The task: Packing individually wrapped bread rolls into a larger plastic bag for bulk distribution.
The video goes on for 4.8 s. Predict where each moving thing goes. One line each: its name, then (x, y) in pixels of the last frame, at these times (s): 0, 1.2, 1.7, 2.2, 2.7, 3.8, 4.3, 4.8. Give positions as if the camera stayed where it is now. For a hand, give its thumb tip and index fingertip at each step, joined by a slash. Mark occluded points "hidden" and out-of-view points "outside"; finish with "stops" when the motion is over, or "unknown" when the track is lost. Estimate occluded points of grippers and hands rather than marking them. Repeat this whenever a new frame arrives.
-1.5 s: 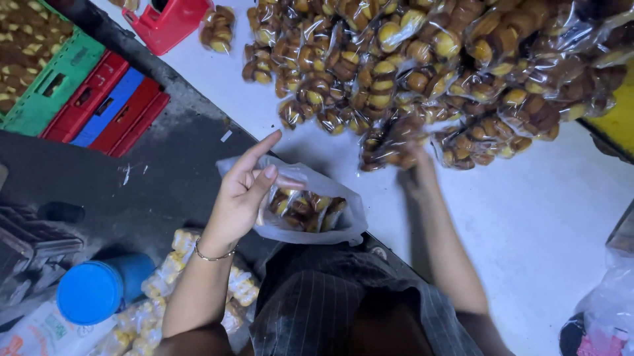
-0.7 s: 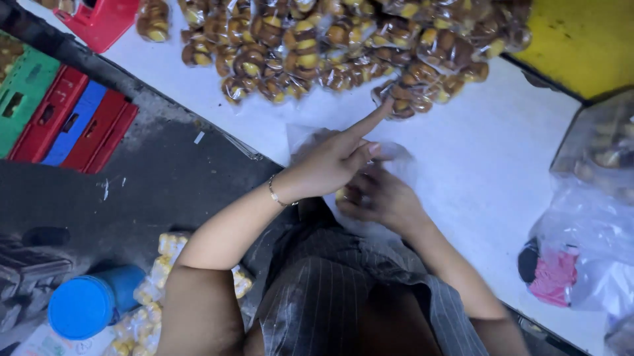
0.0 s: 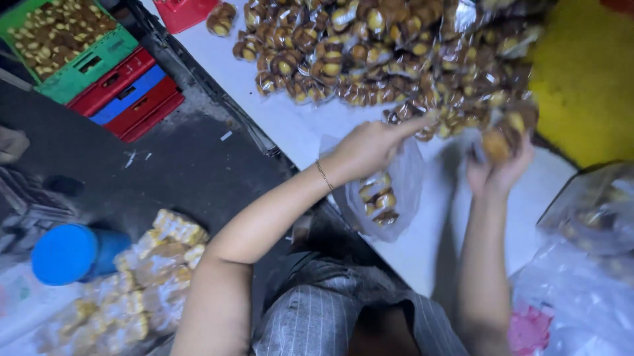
translucent plastic bag: (378, 188) (409, 191) (402, 199) (399, 210) (415, 229) (420, 227) (417, 222) (426, 233)
left hand: (393, 139)/(436, 117) (474, 134)/(500, 137) (381, 175)/(375, 173) (389, 193)/(377, 196) (428, 199)/(432, 198) (424, 205)/(428, 213) (418, 184)/(411, 188) (441, 224)/(430, 234)
right hand: (517, 131)/(515, 109) (411, 175)/(415, 170) (448, 226)/(459, 247) (453, 209)/(433, 205) (475, 223)/(451, 221) (445, 204)/(447, 202) (433, 253)/(425, 255) (455, 228)/(442, 229)

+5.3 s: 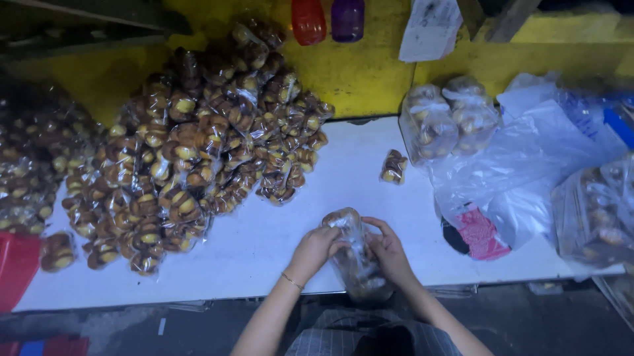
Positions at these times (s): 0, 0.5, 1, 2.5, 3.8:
translucent plastic bag: (357, 255) (347, 257) (343, 259) (330, 258) (393, 143)
left hand: (347, 244)/(342, 240) (332, 238)/(329, 246) (325, 226)/(321, 237) (330, 247)/(332, 248) (378, 177)/(373, 169)
right hand: (366, 238)/(362, 221) (363, 232)/(359, 222) (339, 251)/(333, 241) (336, 244)/(337, 240) (396, 143)/(399, 130)

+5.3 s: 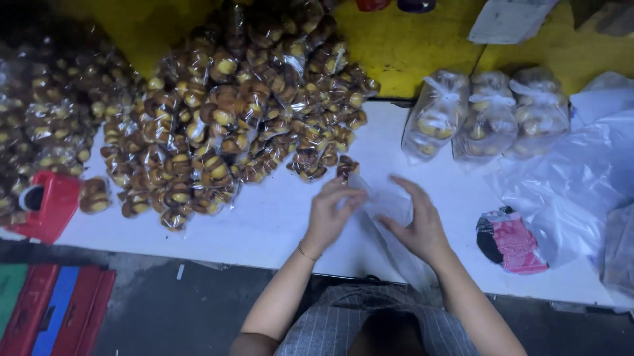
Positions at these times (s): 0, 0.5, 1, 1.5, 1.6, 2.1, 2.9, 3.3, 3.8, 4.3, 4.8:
translucent plastic bag: (391, 222) (369, 234) (413, 238) (489, 253) (505, 263) (496, 271) (391, 196) (318, 233) (346, 248) (339, 273) (303, 255)
small wrapped bread roll pack: (346, 167) (346, 167) (346, 167) (346, 167) (346, 167) (346, 167) (346, 167) (346, 167) (346, 167) (342, 158) (323, 160)
left hand: (357, 195)/(359, 193) (348, 229)/(345, 222) (399, 238)/(389, 230) (429, 218)/(438, 214) (469, 236)/(482, 235) (431, 270)/(423, 277) (356, 223)/(359, 219) (283, 217)/(290, 207) (309, 256)/(306, 252) (301, 293)/(300, 284) (269, 251)/(267, 248)
right hand: (386, 208)/(393, 184) (433, 209)/(430, 207) (455, 225)/(449, 226) (510, 235)/(550, 213) (491, 247)/(521, 215) (552, 213)/(541, 225) (375, 210)/(368, 190) (379, 238)/(365, 222) (382, 241)/(376, 233) (330, 152)/(340, 149) (322, 179)/(322, 148)

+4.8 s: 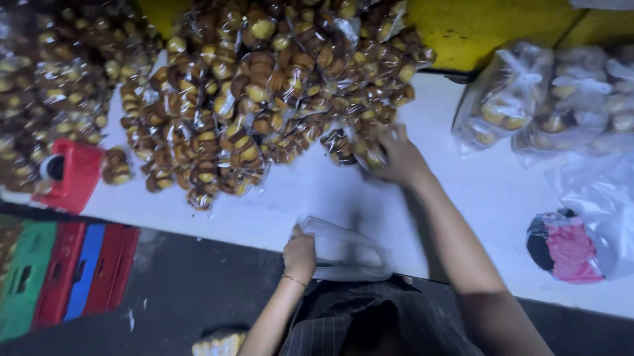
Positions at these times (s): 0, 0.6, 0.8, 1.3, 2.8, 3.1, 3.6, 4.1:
translucent plastic bag: (344, 251) (392, 245) (399, 228) (403, 257) (292, 250) (360, 264) (385, 290) (409, 289)
small wrapped bread roll pack: (371, 150) (409, 215) (407, 239) hidden hidden hidden hidden hidden
wrapped bread roll pack: (339, 146) (339, 146) (339, 146) (339, 146) (402, 196) hidden hidden hidden
wrapped bread roll pack: hidden hidden hidden hidden hidden (500, 268) (388, 284) hidden
left hand: (308, 245)/(305, 241) (387, 207)/(383, 208) (396, 192)/(383, 189) (410, 286)/(410, 291) (285, 230)/(294, 235) (354, 237)/(381, 235) (350, 267)/(371, 252) (389, 272)/(413, 258)
right hand: (371, 174)/(374, 138) (406, 237)/(425, 210) (405, 260)/(397, 254) (408, 304)/(395, 295) (399, 201)/(399, 187) (406, 247)/(416, 227) (380, 160)/(374, 173) (469, 185)/(462, 175)

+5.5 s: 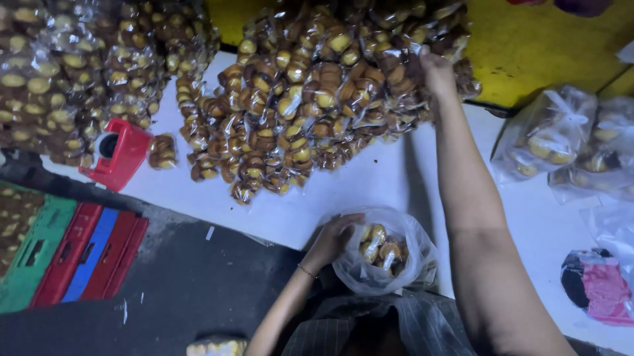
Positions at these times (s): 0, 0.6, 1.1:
translucent plastic bag: (382, 250) (358, 261) (348, 248)
left hand: (353, 229)/(363, 219) (332, 233)/(338, 229) (153, 143)/(145, 140)
right hand: (429, 47)/(431, 50) (368, 229)/(364, 221) (335, 205)/(330, 193)

